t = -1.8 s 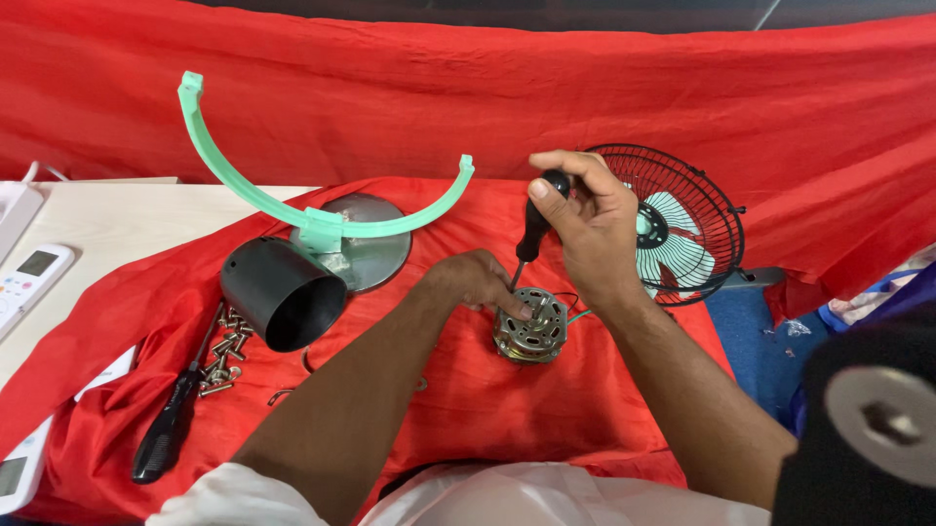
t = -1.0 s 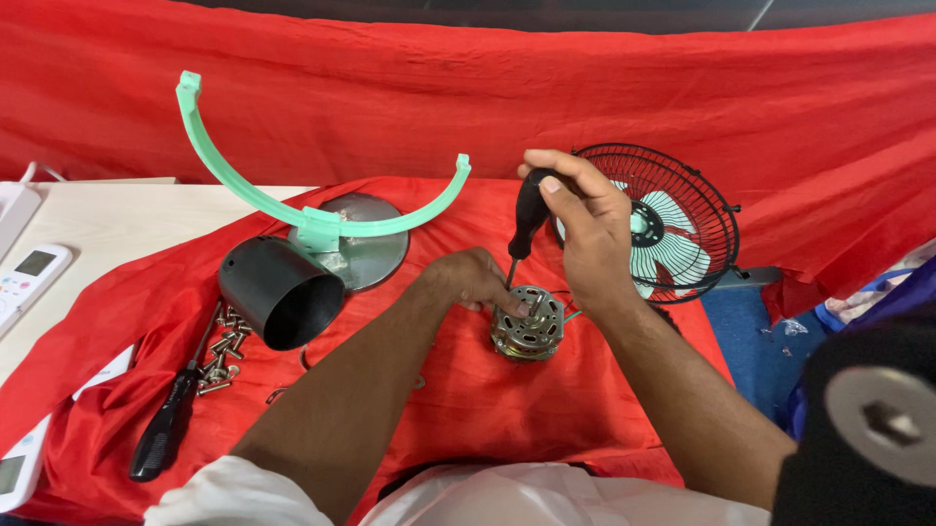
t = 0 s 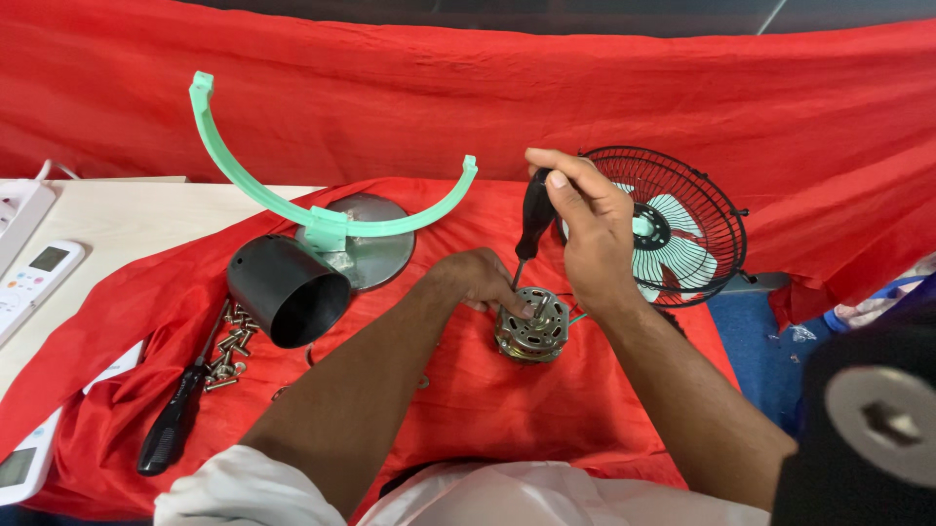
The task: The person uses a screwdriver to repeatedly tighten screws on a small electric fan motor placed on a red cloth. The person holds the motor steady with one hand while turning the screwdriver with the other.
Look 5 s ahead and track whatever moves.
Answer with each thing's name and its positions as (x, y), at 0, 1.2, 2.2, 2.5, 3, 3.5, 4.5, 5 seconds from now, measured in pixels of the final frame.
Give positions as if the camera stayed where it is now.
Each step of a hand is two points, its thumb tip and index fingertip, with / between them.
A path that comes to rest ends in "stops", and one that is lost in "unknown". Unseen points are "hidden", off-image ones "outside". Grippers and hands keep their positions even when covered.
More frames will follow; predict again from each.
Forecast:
right hand: (551, 180)/(533, 158) (552, 177)/(551, 141) (544, 180)/(536, 154) (544, 177)/(536, 163) (542, 182)/(539, 166) (557, 173)/(539, 162) (530, 200)/(514, 172) (545, 190)/(522, 171)

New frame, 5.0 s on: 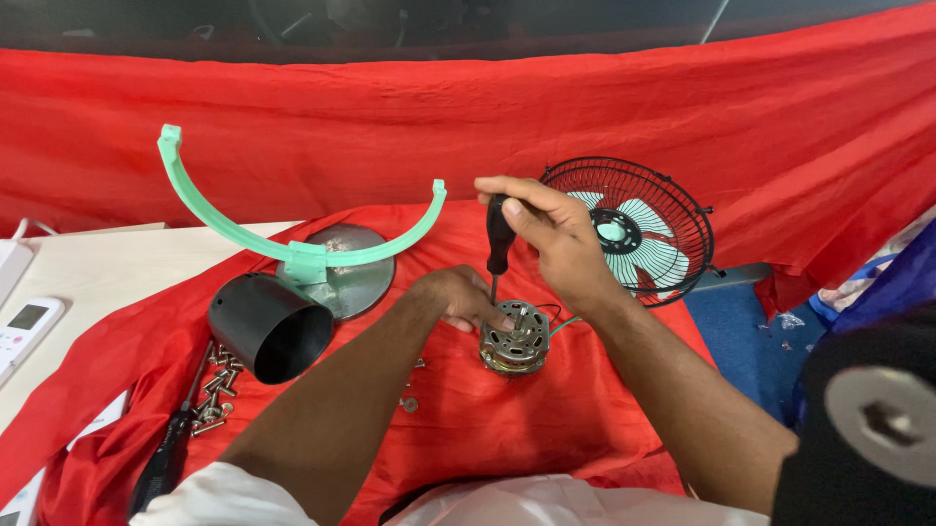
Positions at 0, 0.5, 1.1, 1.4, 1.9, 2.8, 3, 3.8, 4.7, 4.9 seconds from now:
right hand: (508, 207)/(485, 191) (500, 207)/(479, 197) (521, 200)/(489, 194) (497, 208)/(482, 192) (490, 211)/(475, 197) (487, 209)/(479, 192) (494, 202)/(479, 185) (489, 206)/(474, 198) (521, 195)/(491, 185) (506, 202)/(487, 197)

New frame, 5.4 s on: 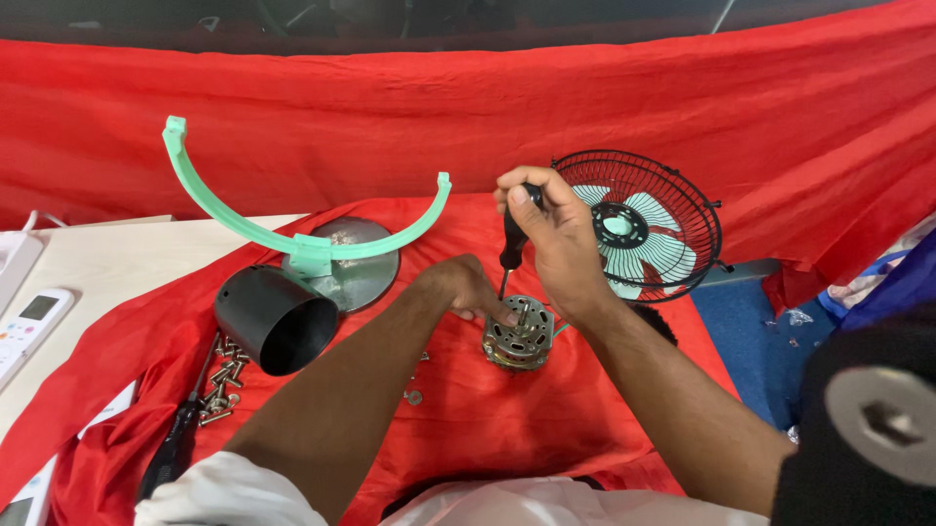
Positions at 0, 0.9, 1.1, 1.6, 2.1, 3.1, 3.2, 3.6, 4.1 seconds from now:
right hand: (517, 191)/(501, 182) (542, 177)/(501, 181) (510, 189)/(497, 182) (522, 187)/(506, 179) (535, 181)/(508, 176) (527, 183)/(508, 170) (529, 184)/(507, 174) (519, 187)/(509, 167) (519, 185)/(501, 176)

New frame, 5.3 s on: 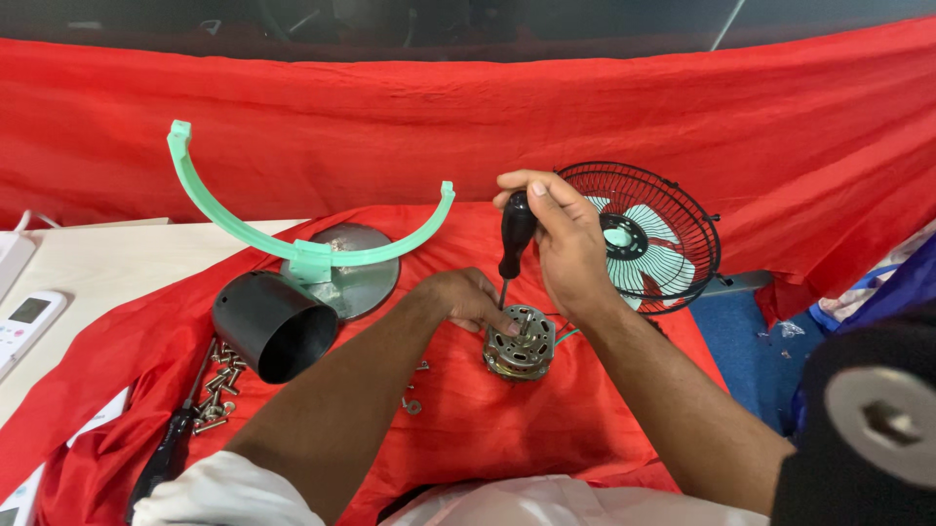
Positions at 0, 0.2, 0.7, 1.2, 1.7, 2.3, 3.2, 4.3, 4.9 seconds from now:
right hand: (536, 184)/(506, 183) (519, 192)/(501, 187) (527, 189)/(505, 187) (538, 194)/(510, 189) (522, 205)/(516, 198) (512, 204)/(504, 191) (539, 191)/(512, 190) (523, 194)/(504, 195) (539, 194)/(507, 192)

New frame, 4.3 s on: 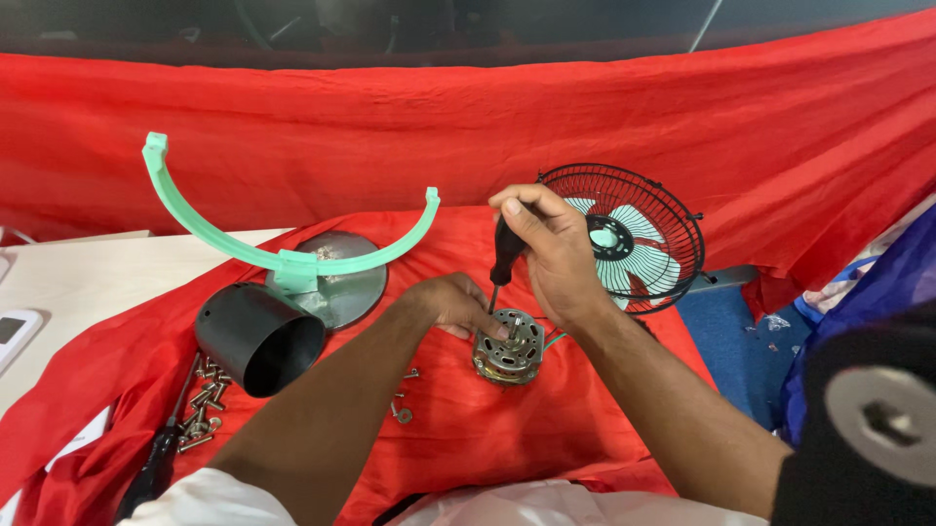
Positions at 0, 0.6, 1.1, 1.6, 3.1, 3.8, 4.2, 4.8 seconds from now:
right hand: (511, 200)/(492, 201) (527, 200)/(494, 198) (503, 211)/(487, 200) (527, 196)/(493, 199) (504, 206)/(491, 191) (507, 209)/(499, 187) (520, 205)/(513, 189) (528, 213)/(520, 188)

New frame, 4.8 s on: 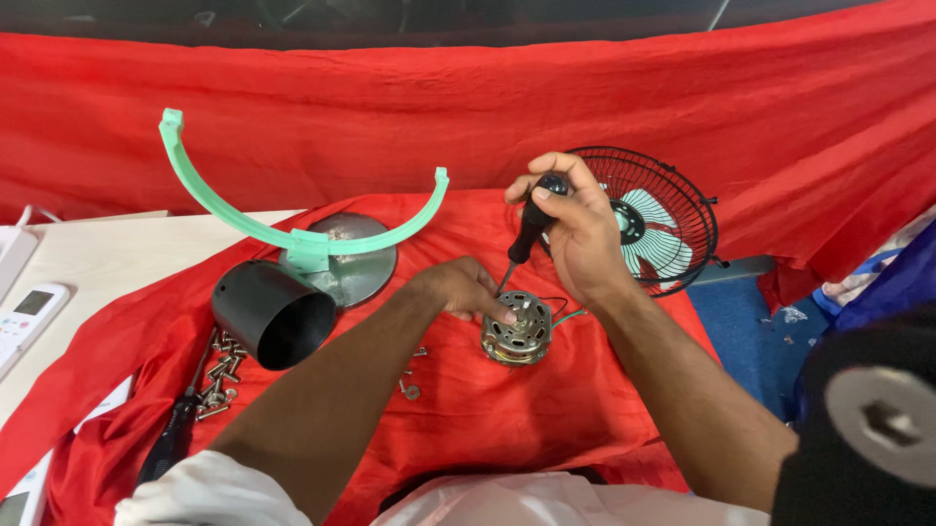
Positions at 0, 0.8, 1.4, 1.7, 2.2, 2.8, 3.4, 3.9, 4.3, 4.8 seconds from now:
black-handled screwdriver: (526, 237) (559, 210) (553, 232) (549, 239) (542, 246) (535, 247) (537, 250) (537, 253) (551, 243) (581, 231)
thin silver screw: hidden hidden hidden hidden (475, 301) (414, 337) hidden hidden hidden hidden
left hand: (511, 321)/(497, 307) (509, 312)/(497, 289) (509, 315)/(494, 300) (508, 313)/(492, 305) (468, 306)/(470, 296) (444, 330)/(443, 300) (471, 319)/(480, 309) (460, 326)/(465, 319) (424, 325)/(430, 321) (498, 306)/(483, 316)
right hand: (542, 193)/(534, 167) (595, 152)/(576, 144) (578, 181)/(562, 173) (573, 190)/(557, 182) (562, 207)/(551, 194) (551, 213)/(544, 199) (551, 227)/(543, 212) (551, 227)/(544, 214) (575, 210)/(571, 194) (612, 181)/(605, 177)

